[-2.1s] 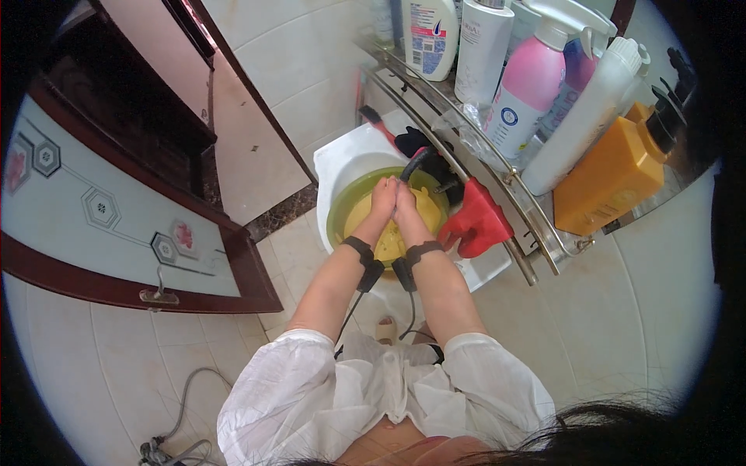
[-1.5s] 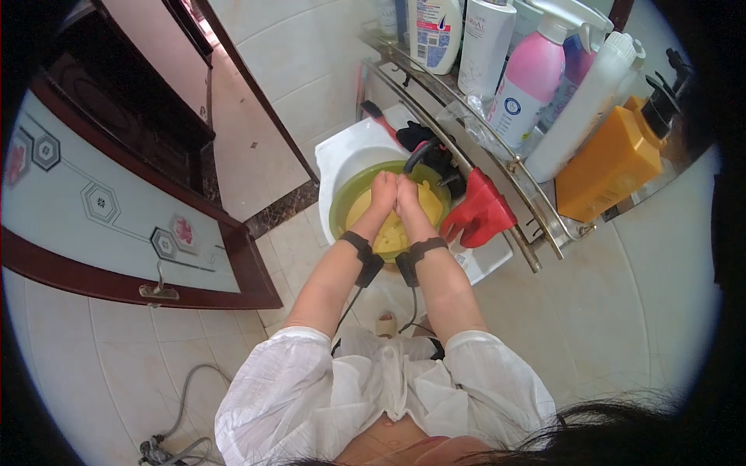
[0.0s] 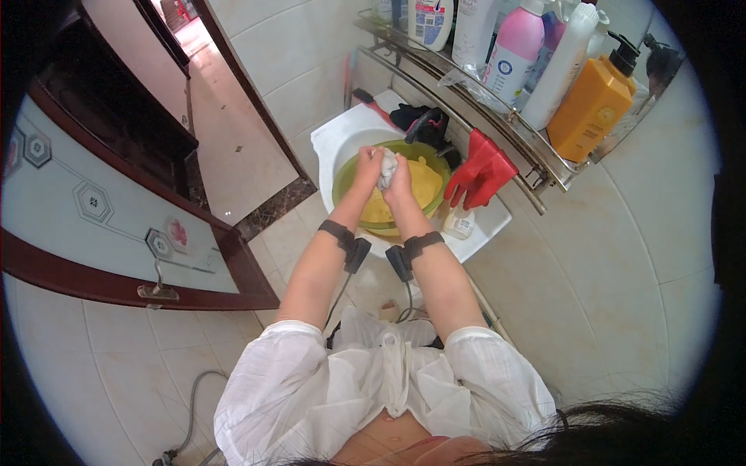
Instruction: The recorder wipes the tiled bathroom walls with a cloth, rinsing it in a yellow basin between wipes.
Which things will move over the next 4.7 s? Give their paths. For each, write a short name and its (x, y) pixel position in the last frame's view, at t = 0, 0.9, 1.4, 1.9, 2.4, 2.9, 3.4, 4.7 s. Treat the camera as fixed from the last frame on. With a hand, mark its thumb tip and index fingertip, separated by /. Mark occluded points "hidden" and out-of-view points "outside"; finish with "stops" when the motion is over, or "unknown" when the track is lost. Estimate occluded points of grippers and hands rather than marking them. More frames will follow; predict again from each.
white cloth: (387, 170) (399, 188) (453, 223) (503, 258) (546, 301) (555, 323) (560, 315) (680, 360)
left hand: (377, 150)/(374, 148) (375, 186)/(380, 172) (432, 248)/(453, 231) (476, 255)/(497, 244) (532, 277)/(540, 271) (557, 290)/(568, 286) (553, 304)/(562, 304) (516, 284)/(514, 294)
right hand: (397, 156)/(385, 151) (409, 200)/(409, 176) (449, 243)/(461, 200) (502, 290)/(512, 249) (542, 321)/(547, 311) (556, 342)/(560, 320) (561, 332)/(573, 314) unknown

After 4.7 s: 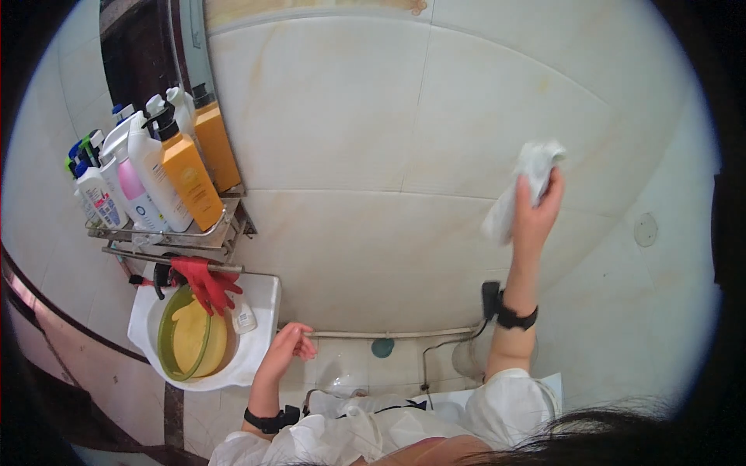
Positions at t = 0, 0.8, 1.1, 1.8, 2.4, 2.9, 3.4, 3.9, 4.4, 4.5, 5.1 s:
white cloth: (525, 184) (376, 144) (395, 112) (366, 295) (326, 375) (350, 374) (383, 326) (371, 311) (377, 310) (377, 310) (371, 308)
white curved bottle: (242, 315) (242, 315) (242, 315) (242, 315) (242, 315) (242, 315) (246, 314) (265, 318) (253, 326) (235, 319) (244, 305)
left hand: (297, 328)/(310, 332) (313, 326)/(321, 328) (288, 338)/(297, 339) (148, 463)/(154, 456) outside (236, 403)/(230, 393) (262, 319)/(237, 316) (255, 346)/(273, 339) (238, 371)/(265, 341) (208, 358)/(262, 329) (261, 359)/(214, 319)
right hand: (522, 178)/(547, 165) (394, 156)/(379, 145) (414, 119)/(399, 103) (378, 303)/(367, 291) (337, 381)/(325, 370) (362, 384)/(349, 372) (393, 333)/(383, 318) (379, 317)/(370, 304) (385, 315)/(376, 301) (385, 315)/(377, 302) (379, 313)/(371, 299)

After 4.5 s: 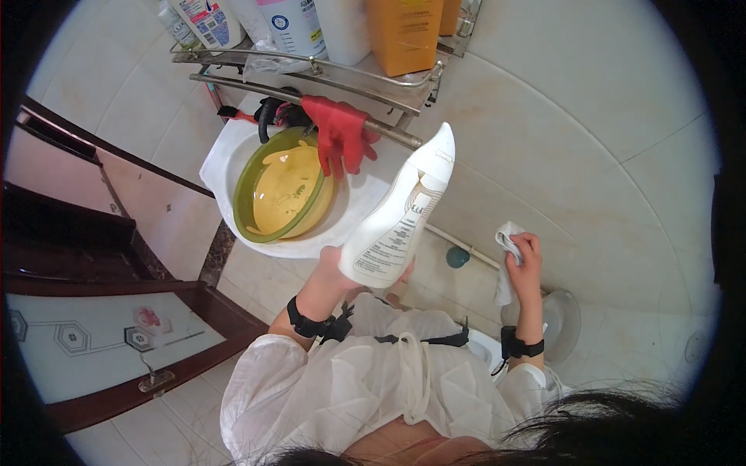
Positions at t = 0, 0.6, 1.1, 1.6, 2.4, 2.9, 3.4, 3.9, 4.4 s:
white cloth: (507, 247) (504, 242) (510, 235) (530, 242) (635, 226) (509, 203) (421, 344) (404, 355) (392, 351)
white curved bottle: (400, 213) (422, 203) (428, 205) (374, 194) (356, 173) (398, 179) (373, 191) stops
left hand: (339, 251)/(405, 224) (394, 260)/(367, 203) (404, 261)/(380, 203) (374, 216)/(355, 192) (360, 185)/(342, 161) (398, 188)/(397, 163) (426, 268)/(444, 255) (379, 291)/(392, 281) (270, 299)/(272, 289)
right hand: (511, 256)/(512, 239) (508, 250)/(509, 234) (515, 243)/(516, 227) (532, 252)/(537, 235) (639, 228)/(657, 223) (507, 214)/(516, 195) (421, 359)/(438, 346) (399, 367)/(409, 352) (396, 359)/(397, 342)

